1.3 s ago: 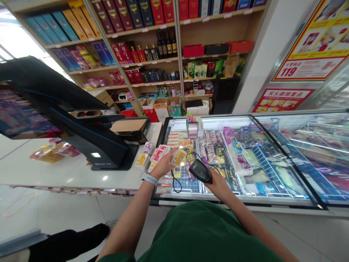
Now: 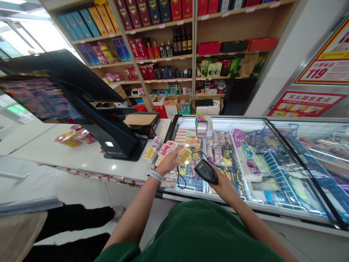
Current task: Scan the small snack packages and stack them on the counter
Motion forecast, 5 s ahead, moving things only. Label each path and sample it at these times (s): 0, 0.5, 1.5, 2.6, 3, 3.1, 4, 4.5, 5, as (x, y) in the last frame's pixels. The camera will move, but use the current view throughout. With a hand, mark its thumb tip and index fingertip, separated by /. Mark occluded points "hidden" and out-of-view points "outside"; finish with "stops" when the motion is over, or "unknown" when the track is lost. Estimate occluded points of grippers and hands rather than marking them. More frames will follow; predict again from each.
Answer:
yellow-label snack package: (183, 155) (183, 155) (181, 155) (154, 148) (155, 149) (156, 149) (152, 149) (151, 148) (155, 149)
left hand: (178, 164)/(183, 145) (178, 165)/(183, 147) (177, 165)/(180, 147) (146, 152)/(145, 147) (146, 152)/(145, 148) (147, 152)/(145, 147) (153, 152)/(144, 147) (153, 150)/(145, 146) (159, 150)/(154, 144)
right hand: (211, 182)/(208, 174) (212, 183)/(208, 174) (210, 181)/(207, 173) (206, 179)/(204, 172) (205, 178)/(204, 170) (204, 179)/(204, 170) (207, 179)/(204, 173) (208, 179)/(205, 172) (211, 180)/(208, 171)

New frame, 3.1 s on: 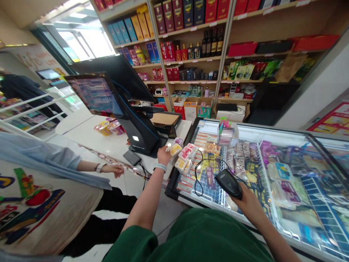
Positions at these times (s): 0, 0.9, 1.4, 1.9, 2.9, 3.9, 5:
black handheld barcode scanner: (228, 183) (229, 183) (230, 183) (235, 185) (245, 189) (265, 195) (309, 224)
left hand: (169, 152)/(167, 147) (175, 152)/(167, 146) (175, 151)/(168, 146) (182, 152)/(178, 145) (200, 168)/(202, 168) (230, 185)/(233, 171) unknown
right hand: (231, 193)/(230, 184) (234, 195)/(231, 186) (236, 195)/(232, 185) (239, 197)/(236, 186) (244, 200)/(244, 189) (263, 204)/(262, 196) (301, 226)/(298, 225)

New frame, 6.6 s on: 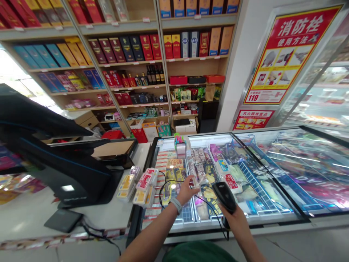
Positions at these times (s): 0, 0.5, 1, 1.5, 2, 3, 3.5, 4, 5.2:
black handheld barcode scanner: (225, 196) (212, 192) (205, 193) (201, 195) (191, 202) (183, 205) stops
purple-label snack package: (194, 182) (179, 171) (171, 170) (167, 180) (168, 182) (170, 185) (169, 184) (168, 184) (146, 180)
left hand: (199, 190)/(195, 177) (171, 168)/(178, 169) (160, 165)/(172, 164) (160, 175)/(170, 177) (160, 181)/(168, 183) (166, 183)/(169, 185) (164, 182)/(168, 183) (164, 182)/(168, 182) (150, 182)/(148, 173)
right hand: (220, 203)/(222, 202) (209, 202)/(211, 197) (203, 203)/(204, 197) (200, 205)/(200, 197) (191, 215)/(190, 202) (187, 219)/(183, 203) (187, 220)/(182, 205) stops

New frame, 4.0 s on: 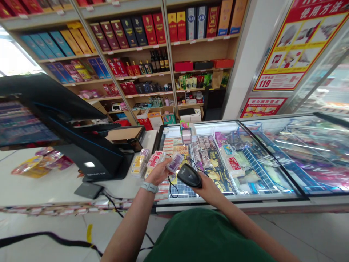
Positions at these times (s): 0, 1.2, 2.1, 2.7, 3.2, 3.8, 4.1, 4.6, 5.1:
purple-label snack package: (176, 162) (156, 157) (157, 158) (157, 159) (154, 159) stops
left hand: (172, 159)/(176, 159) (160, 158)/(157, 152) (157, 161)/(151, 153) (161, 162)/(155, 152) (168, 168)/(162, 155) (167, 169)/(162, 157) (165, 168)/(160, 158) (166, 169)/(160, 158) (168, 170)/(162, 159)

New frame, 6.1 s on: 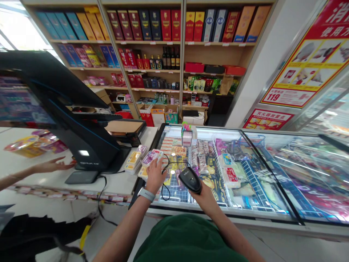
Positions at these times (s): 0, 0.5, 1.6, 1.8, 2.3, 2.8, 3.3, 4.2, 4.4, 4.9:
black handheld barcode scanner: (190, 180) (193, 179) (197, 180) (197, 180) (198, 180) stops
left hand: (165, 170)/(162, 159) (178, 163)/(179, 150) (181, 163)/(182, 150) (181, 164)/(182, 151) (183, 164)/(185, 151) (183, 162)/(183, 150) (183, 163)/(185, 151) (183, 164)/(185, 152) (184, 165)/(186, 152) (185, 166)/(187, 154)
right hand: (191, 190)/(190, 181) (193, 188)/(192, 178) (194, 188)/(196, 183) (194, 189)/(196, 184) (195, 189)/(197, 182) (195, 189)/(197, 181) (196, 190)/(198, 182) (197, 191)/(198, 184) stops

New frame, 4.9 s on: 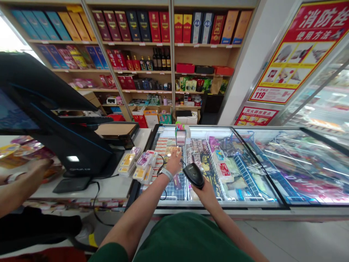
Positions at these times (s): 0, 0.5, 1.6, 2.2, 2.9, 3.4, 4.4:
black handheld barcode scanner: (194, 175) (199, 175) (229, 186) (227, 187) (215, 180) (204, 174) (194, 169)
red-label snack package: (225, 170) (225, 170) (225, 170) (221, 170) (200, 169) (179, 168) (166, 162)
left hand: (180, 165)/(181, 152) (185, 168)/(187, 155) (225, 176)/(230, 173) (224, 174)/(227, 173) (206, 170)/(203, 168) (176, 165)/(183, 166) (166, 166)/(164, 155)
right hand: (193, 185)/(193, 178) (198, 184)/(198, 176) (222, 190)/(224, 189) (221, 190)/(223, 192) (210, 184)/(212, 185) (201, 181)/(202, 176) (190, 177)/(192, 173)

